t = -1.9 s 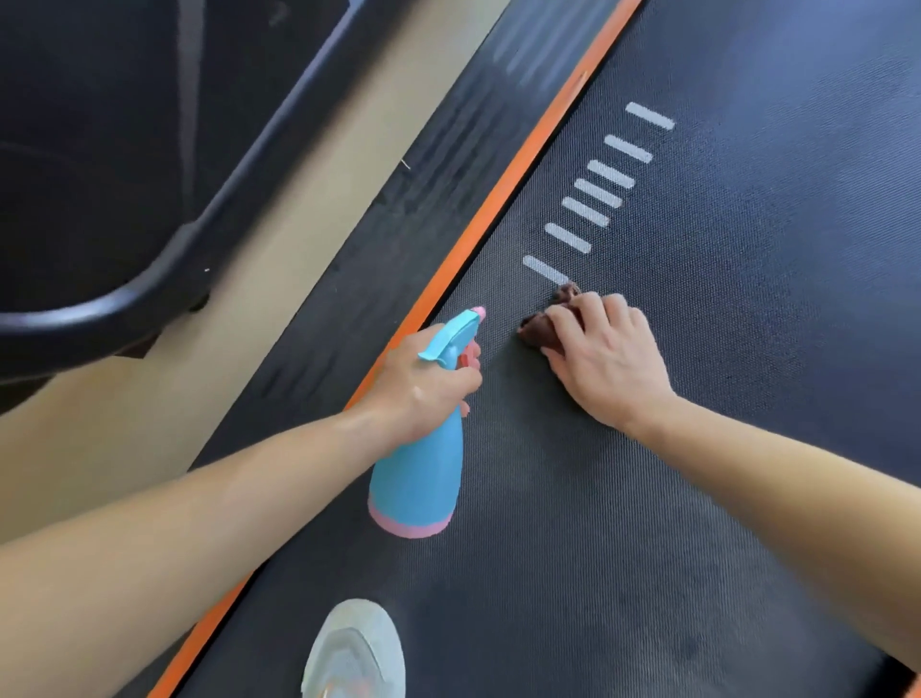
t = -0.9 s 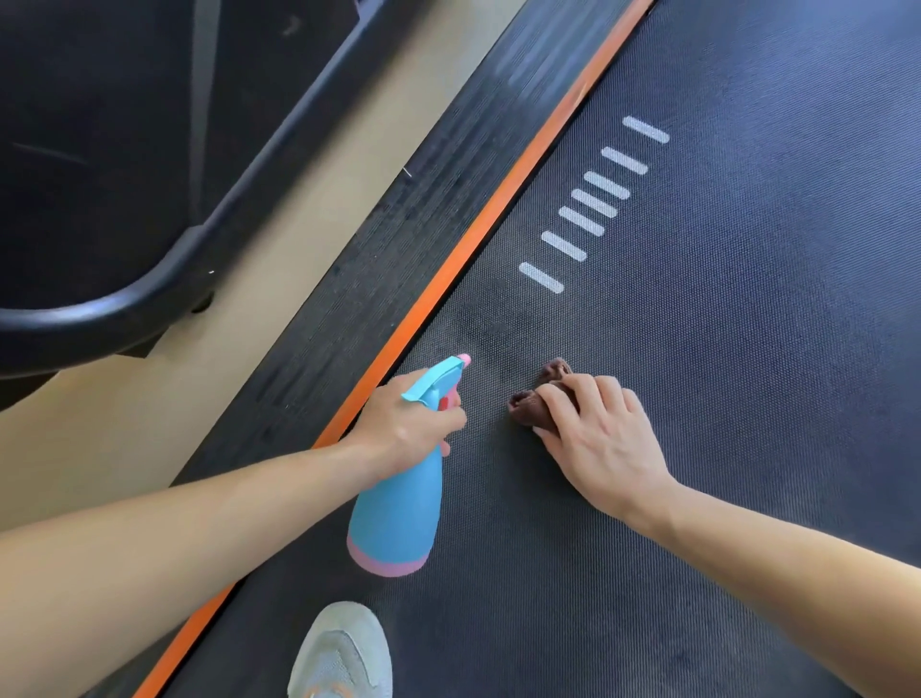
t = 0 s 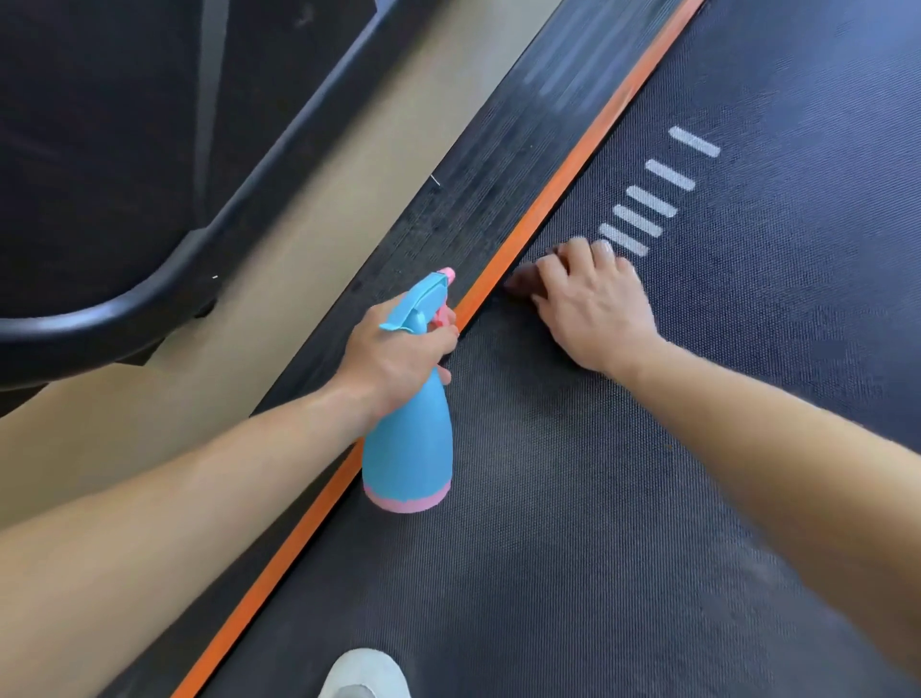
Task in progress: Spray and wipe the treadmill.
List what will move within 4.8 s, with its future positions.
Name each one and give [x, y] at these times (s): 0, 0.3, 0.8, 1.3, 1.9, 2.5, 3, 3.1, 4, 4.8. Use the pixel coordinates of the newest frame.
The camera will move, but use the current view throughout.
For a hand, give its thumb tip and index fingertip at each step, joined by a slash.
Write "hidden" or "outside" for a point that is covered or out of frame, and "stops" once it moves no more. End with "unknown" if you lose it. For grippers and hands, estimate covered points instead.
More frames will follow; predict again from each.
blue spray bottle: [410, 414] [412, 397] [428, 392] [424, 399] [453, 397] [421, 399] [418, 396] [414, 394] [480, 421] [700, 448]
brown cloth: [531, 278] [490, 380] [504, 316] [554, 267] [602, 329] [514, 353] [498, 338] [478, 373] [615, 302] [834, 494]
left hand: [450, 328]/[458, 299] [451, 305]/[461, 274] [472, 306]/[483, 260] [466, 315]/[479, 256] [506, 316]/[524, 290] [478, 322]/[490, 293] [481, 317]/[503, 274] [473, 317]/[492, 269] [555, 326]/[575, 278] [854, 442]/[865, 409]
right hand: [541, 292]/[560, 270] [505, 394]/[512, 374] [520, 332]/[529, 320] [563, 286]/[584, 261] [612, 344]/[634, 326] [528, 370]/[542, 348] [516, 354]/[527, 333] [493, 391]/[502, 366] [624, 330]/[645, 295] [818, 516]/[869, 499]

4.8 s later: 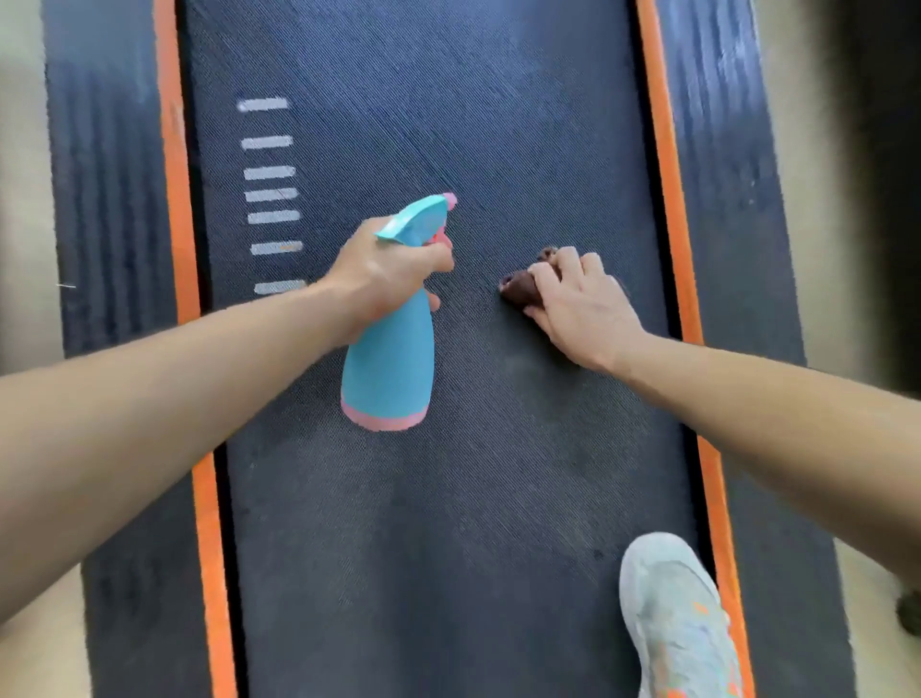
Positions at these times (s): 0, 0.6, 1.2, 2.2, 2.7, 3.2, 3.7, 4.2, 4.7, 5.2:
blue spray bottle: [394, 335] [449, 412] [478, 437] [431, 424] [432, 379] [429, 381] [417, 383] [428, 385] stops
brown cloth: [527, 284] [553, 363] [587, 409] [632, 269] [566, 333] [518, 357] [512, 352] [541, 319] [598, 240] [590, 254]
left hand: [454, 261]/[458, 232] [521, 354]/[512, 346] [550, 376]/[543, 374] [499, 350]/[493, 352] [503, 310]/[497, 307] [495, 313]/[497, 302] [485, 315]/[480, 309] [497, 318]/[498, 311] [506, 323]/[498, 319] [506, 323]/[505, 315]
right hand: [529, 304]/[544, 271] [549, 379]/[567, 359] [576, 429]/[607, 417] [620, 286]/[653, 275] [572, 348]/[584, 328] [529, 367]/[539, 343] [519, 362]/[532, 344] [546, 336]/[566, 316] [597, 258]/[621, 248] [594, 269]/[620, 261]

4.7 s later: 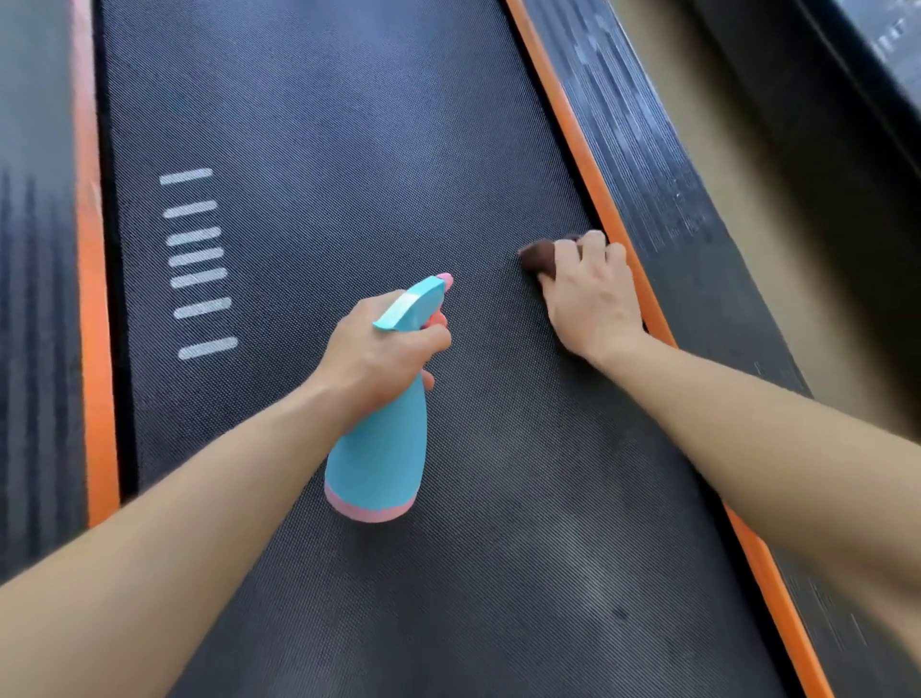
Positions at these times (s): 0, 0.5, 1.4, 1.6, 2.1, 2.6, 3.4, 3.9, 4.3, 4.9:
blue spray bottle: [383, 425] [380, 422] [332, 501] [334, 541] [316, 593] [232, 657] [233, 577] [212, 579] [208, 568] [284, 501]
brown cloth: [544, 256] [538, 270] [516, 303] [579, 341] [558, 428] [486, 403] [383, 312] [336, 323] [337, 468] [420, 410]
left hand: [451, 335]/[445, 336] [452, 336]/[452, 331] [424, 414]/[411, 408] [423, 449]/[413, 450] [412, 492]/[390, 493] [325, 530]/[304, 544] [301, 461]/[306, 438] [276, 457]/[283, 434] [268, 444]/[280, 416] [355, 404]/[354, 375]
right hand: [547, 273]/[569, 261] [546, 283]/[570, 272] [517, 321]/[541, 300] [583, 359]/[604, 339] [560, 448]/[573, 415] [487, 421]/[505, 386] [390, 329]/[405, 297] [344, 336]/[356, 304] [353, 478]/[357, 447] [432, 424]/[437, 397]

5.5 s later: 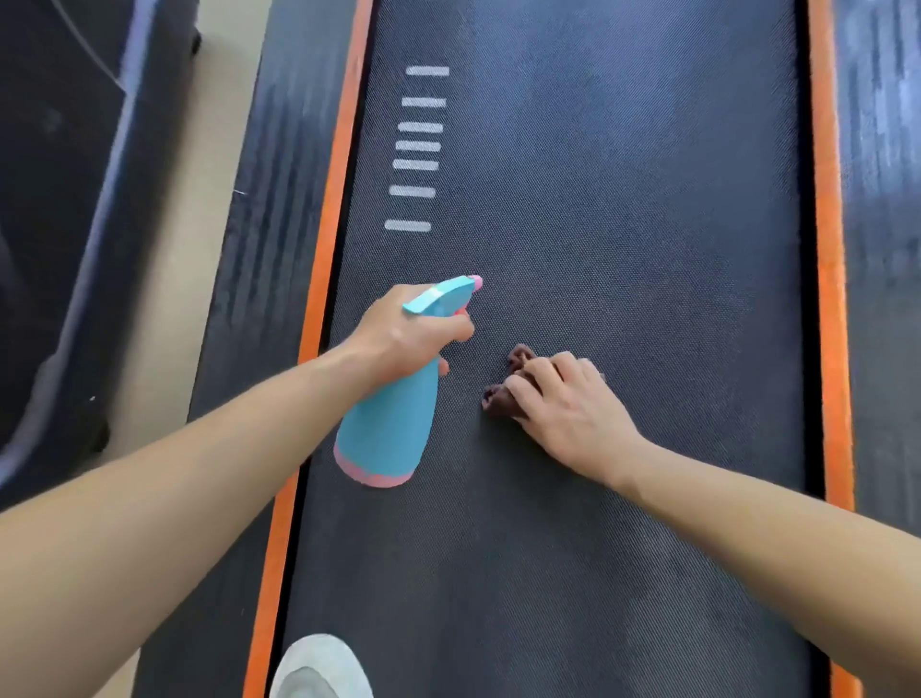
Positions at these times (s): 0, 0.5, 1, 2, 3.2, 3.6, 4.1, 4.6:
blue spray bottle: [397, 402] [315, 561] [330, 598] [320, 628] [252, 581] [252, 582] [280, 578] [300, 575]
brown cloth: [507, 391] [509, 388] [467, 420] [461, 427] [337, 301] [339, 363] [364, 475] [397, 476]
left hand: [470, 332]/[467, 324] [391, 452]/[380, 454] [357, 481]/[354, 490] [335, 508]/[334, 511] [264, 466]/[261, 441] [265, 467]/[268, 447] [300, 466]/[305, 457] [330, 459]/[332, 455]
right hand: [521, 408]/[524, 382] [522, 401]/[531, 380] [479, 425]/[493, 403] [468, 442]/[483, 417] [344, 312]/[355, 286] [358, 366]/[359, 337] [386, 477]/[382, 455] [412, 480]/[416, 461]

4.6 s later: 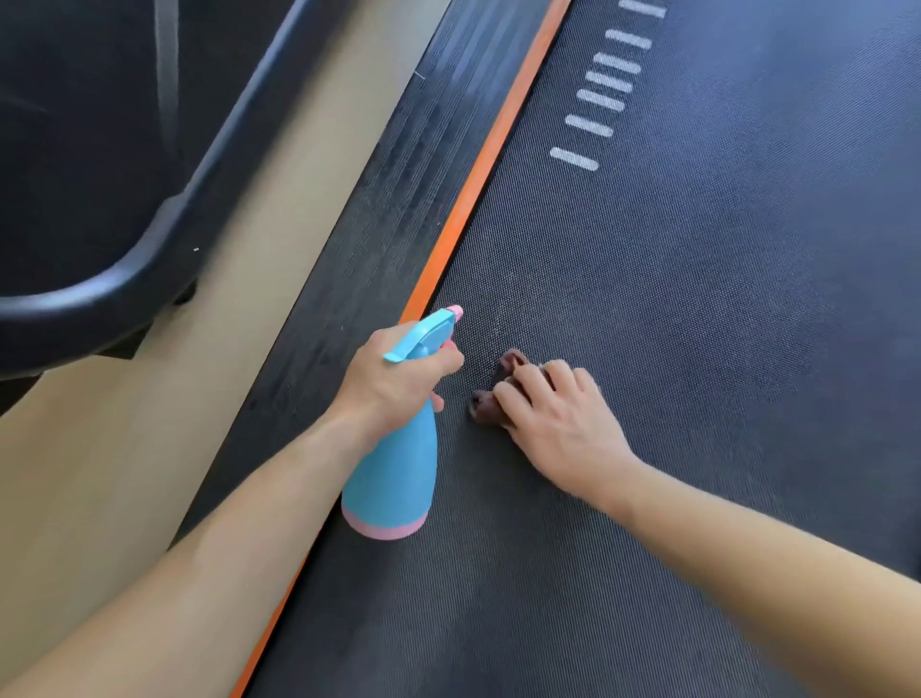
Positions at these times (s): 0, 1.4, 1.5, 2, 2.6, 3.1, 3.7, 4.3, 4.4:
blue spray bottle: [397, 449] [353, 528] [351, 515] [364, 479] [342, 474] [325, 476] [310, 502] [318, 484] [317, 483]
brown cloth: [494, 399] [568, 284] [547, 262] [500, 293] [466, 285] [399, 442] [424, 433] [439, 433] [444, 418]
left hand: [455, 350]/[459, 347] [397, 414]/[399, 419] [392, 401]/[392, 405] [413, 369]/[405, 376] [392, 365]/[387, 363] [371, 365]/[375, 352] [355, 394]/[363, 389] [368, 376]/[366, 387] [363, 375]/[363, 381]
right hand: [508, 407]/[517, 390] [565, 301]/[594, 281] [542, 278]/[572, 261] [506, 305]/[526, 280] [474, 300]/[492, 276] [421, 442]/[420, 429] [438, 438]/[421, 399] [424, 469]/[436, 405] [437, 439]/[461, 386]

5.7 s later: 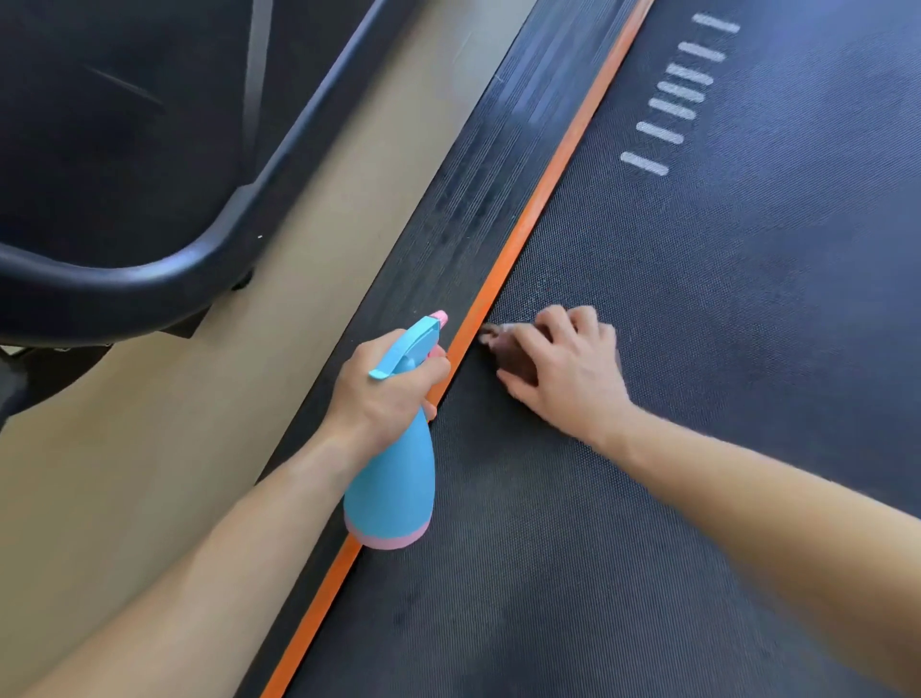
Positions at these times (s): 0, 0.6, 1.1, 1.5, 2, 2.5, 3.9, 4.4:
blue spray bottle: [396, 456] [436, 433] [499, 396] [585, 421] [725, 492] [776, 495] [719, 481] [743, 460]
brown cloth: [514, 353] [550, 368] [674, 295] [702, 423] [808, 577] [802, 574] [884, 510] [867, 534]
left hand: [448, 359]/[448, 349] [491, 341]/[486, 350] [571, 318]/[566, 316] [689, 368]/[667, 360] [876, 492]/[834, 469] [912, 496]/[874, 484] [853, 477]/[812, 470] [889, 452]/[849, 445]
right hand: [503, 371]/[523, 334] [541, 389]/[555, 350] [654, 304]/[689, 281] [685, 443]/[708, 403] [784, 575]/[822, 554] [782, 576]/[821, 557] [868, 501]/[906, 506] [852, 528]/[893, 535]

